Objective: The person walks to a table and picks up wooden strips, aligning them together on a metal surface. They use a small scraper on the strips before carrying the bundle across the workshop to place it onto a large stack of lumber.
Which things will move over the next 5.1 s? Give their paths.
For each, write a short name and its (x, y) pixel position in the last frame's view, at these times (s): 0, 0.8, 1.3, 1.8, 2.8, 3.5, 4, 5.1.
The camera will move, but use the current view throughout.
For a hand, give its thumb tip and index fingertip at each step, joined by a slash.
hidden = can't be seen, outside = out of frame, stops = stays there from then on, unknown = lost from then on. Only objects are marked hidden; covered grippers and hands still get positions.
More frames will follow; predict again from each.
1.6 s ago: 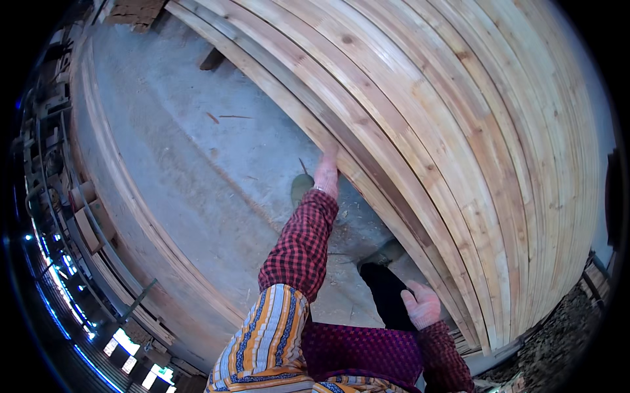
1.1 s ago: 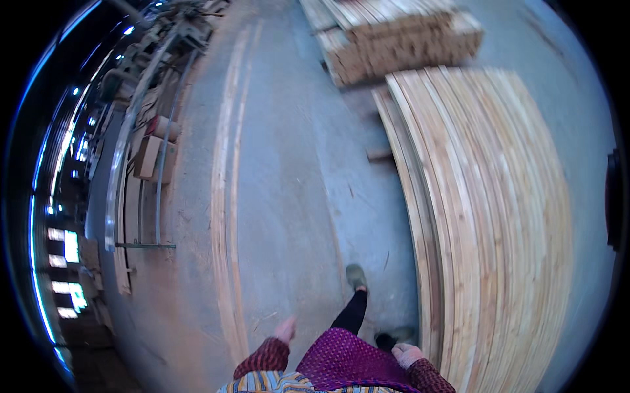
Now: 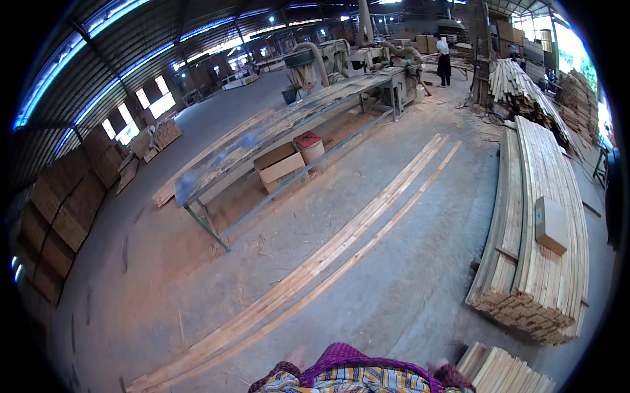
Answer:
left hand: (304, 355)/(302, 354) (298, 237)/(299, 240) (302, 204)/(303, 209) (313, 169)/(313, 174) (281, 132)/(283, 132) (277, 134)/(279, 133) (283, 134)/(287, 135) (279, 132)/(282, 132)
right hand: (422, 368)/(429, 369) (394, 272)/(399, 279) (369, 174)/(374, 179) (369, 174)/(373, 178) (300, 123)/(300, 127) (316, 118)/(318, 121) (314, 121)/(316, 123) (311, 113)/(313, 115)

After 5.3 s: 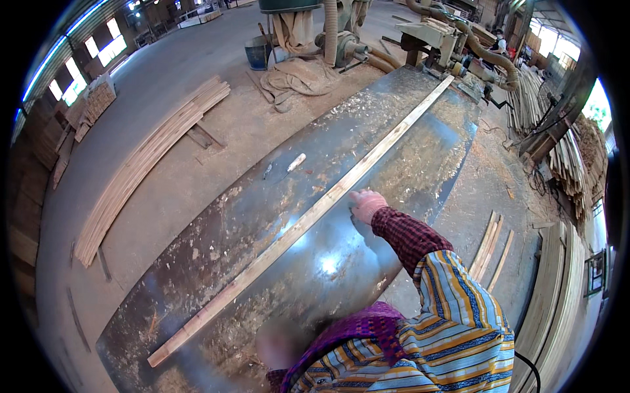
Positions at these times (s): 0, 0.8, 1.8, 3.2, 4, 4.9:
long wooden strip: (320, 206) (246, 309) (371, 216) (381, 235) (382, 231) (383, 228)
left hand: (276, 327)/(280, 333) (269, 328)/(279, 326) (259, 328)/(256, 331) (306, 308)/(294, 308) (311, 306)/(295, 308) (305, 312)/(288, 311)
right hand: (355, 209)/(353, 196) (309, 259)/(306, 253) (321, 279)/(320, 270) (380, 239)/(378, 229) (374, 206)/(378, 207) (373, 206)/(376, 207)

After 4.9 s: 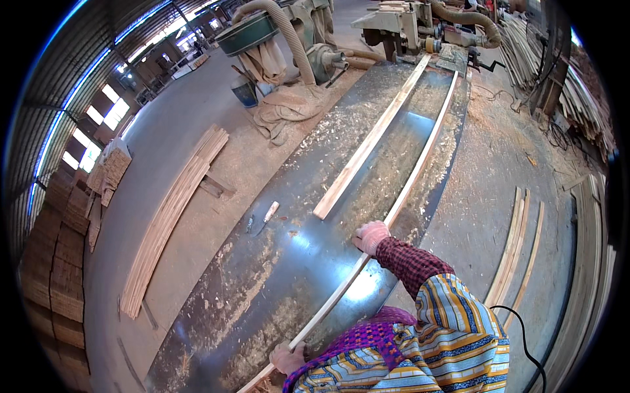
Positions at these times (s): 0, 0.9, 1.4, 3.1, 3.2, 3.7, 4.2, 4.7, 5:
long wooden strip: (360, 264) (362, 262) (357, 271) (355, 278) (352, 279) (314, 320) (310, 325) (354, 278) (350, 280)
long wooden strip: (379, 130) (379, 130) (379, 130) (348, 274) (345, 276) (318, 308) (317, 310) (350, 275) (344, 276)
left hand: (304, 346)/(290, 345) (306, 345)/(293, 345) (306, 343)/(292, 342) (302, 349)/(283, 339) (301, 350)/(285, 343) (301, 344)/(287, 340) (310, 334)/(295, 331) (323, 328)/(307, 325) (320, 329)/(303, 326)
right hand: (353, 239)/(360, 238) (355, 240)/(361, 237) (357, 238)/(365, 236) (362, 279)/(354, 266) (359, 281)/(351, 266) (360, 277)/(347, 263) (368, 265)/(353, 251) (362, 278)/(351, 260) (360, 279)/(349, 263)

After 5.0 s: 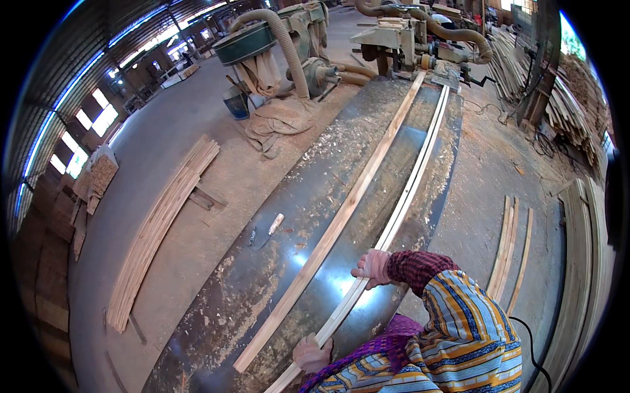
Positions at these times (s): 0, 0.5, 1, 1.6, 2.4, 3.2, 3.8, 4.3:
long wooden strip: (359, 289) (362, 284) (372, 274) (372, 276) (366, 276) (363, 282) (337, 322) (360, 285)
long wooden strip: (354, 286) (358, 281) (368, 268) (366, 270) (362, 273) (359, 279) (334, 315) (357, 280)
long wooden strip: (345, 211) (345, 211) (331, 232) (336, 271) (358, 271) (349, 280) (316, 334) (344, 287)
right hand: (369, 287)/(358, 272) (363, 276)/(356, 264) (344, 213)/(335, 208) (319, 307)/(318, 304) (352, 257)/(357, 255) (350, 248)/(359, 245) stops

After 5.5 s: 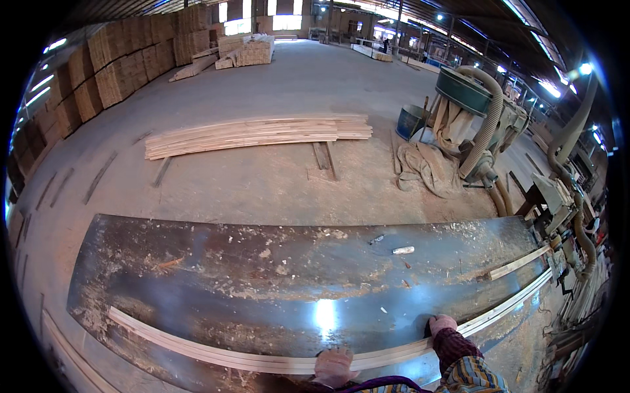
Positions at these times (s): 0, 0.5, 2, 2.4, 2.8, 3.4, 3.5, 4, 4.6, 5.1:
long wooden strip: (374, 364) (367, 364) (406, 345) (401, 349) (382, 356) (318, 362) (318, 364) (402, 347) (405, 346) (397, 359)
long wooden strip: (373, 359) (366, 359) (405, 340) (402, 344) (382, 351) (318, 356) (318, 359) (402, 342) (405, 341) (396, 354)
long wooden strip: (372, 355) (365, 354) (404, 336) (402, 340) (382, 346) (318, 351) (317, 354) (402, 338) (405, 337) (396, 349)
long wooden strip: (520, 262) (520, 262) (520, 262) (423, 300) (403, 327) (326, 351) (323, 359) (433, 338) (434, 338) (414, 347)
left hand: (358, 370)/(346, 358) (360, 368)/(349, 356) (338, 367)/(327, 350) (340, 369)/(326, 351) (349, 368)/(337, 347) (356, 366)/(349, 341) (354, 364)/(350, 336) (348, 368)/(342, 341) (345, 368)/(338, 339) (343, 378)/(337, 351)
right hand: (429, 317)/(435, 319) (414, 328)/(420, 328) (412, 324)/(413, 322) (414, 292)/(413, 281) (352, 328)/(353, 327) (425, 321)/(423, 318) (424, 322)/(422, 320) (414, 323)/(417, 326) (415, 322)/(419, 327) (414, 332)/(415, 333)

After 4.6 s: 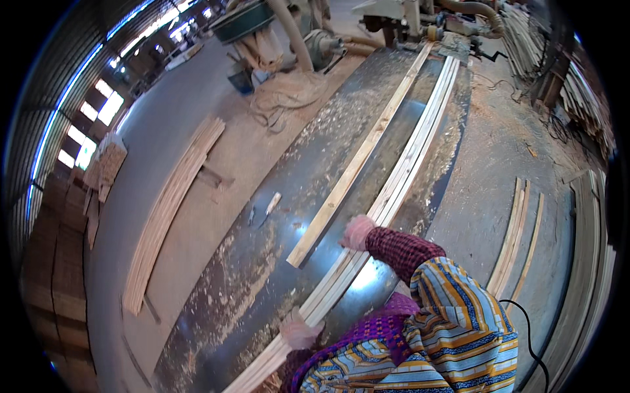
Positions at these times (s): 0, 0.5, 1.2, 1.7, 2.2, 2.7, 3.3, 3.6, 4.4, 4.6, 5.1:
long wooden strip: (358, 262) (357, 281) (342, 315) outside stops
long wooden strip: (353, 259) (352, 278) (336, 313) outside stops
long wooden strip: (349, 256) (347, 276) (332, 310) outside stops
long wooden strip: (345, 253) (342, 273) (324, 309) outside stops
long wooden strip: (362, 157) (362, 157) (362, 157) (362, 157) (362, 157) (266, 305) (262, 343) (255, 367) stops
small curved scraper with pale handle: (271, 207) (271, 207) (270, 213) (286, 233) (251, 320) (227, 342) (215, 384) outside outside outside outside
left hand: (324, 323)/(297, 308) (330, 331)/(304, 317) (337, 333)/(310, 320) (326, 348)/(297, 336) outside outside outside outside outside stops
right hand: (339, 242)/(353, 238) (348, 249)/(356, 245) (280, 205)/(276, 205) (293, 237)/(291, 233) (262, 322)/(256, 316) (237, 349)/(232, 344) (221, 387)/(220, 378) outside outside outside outside

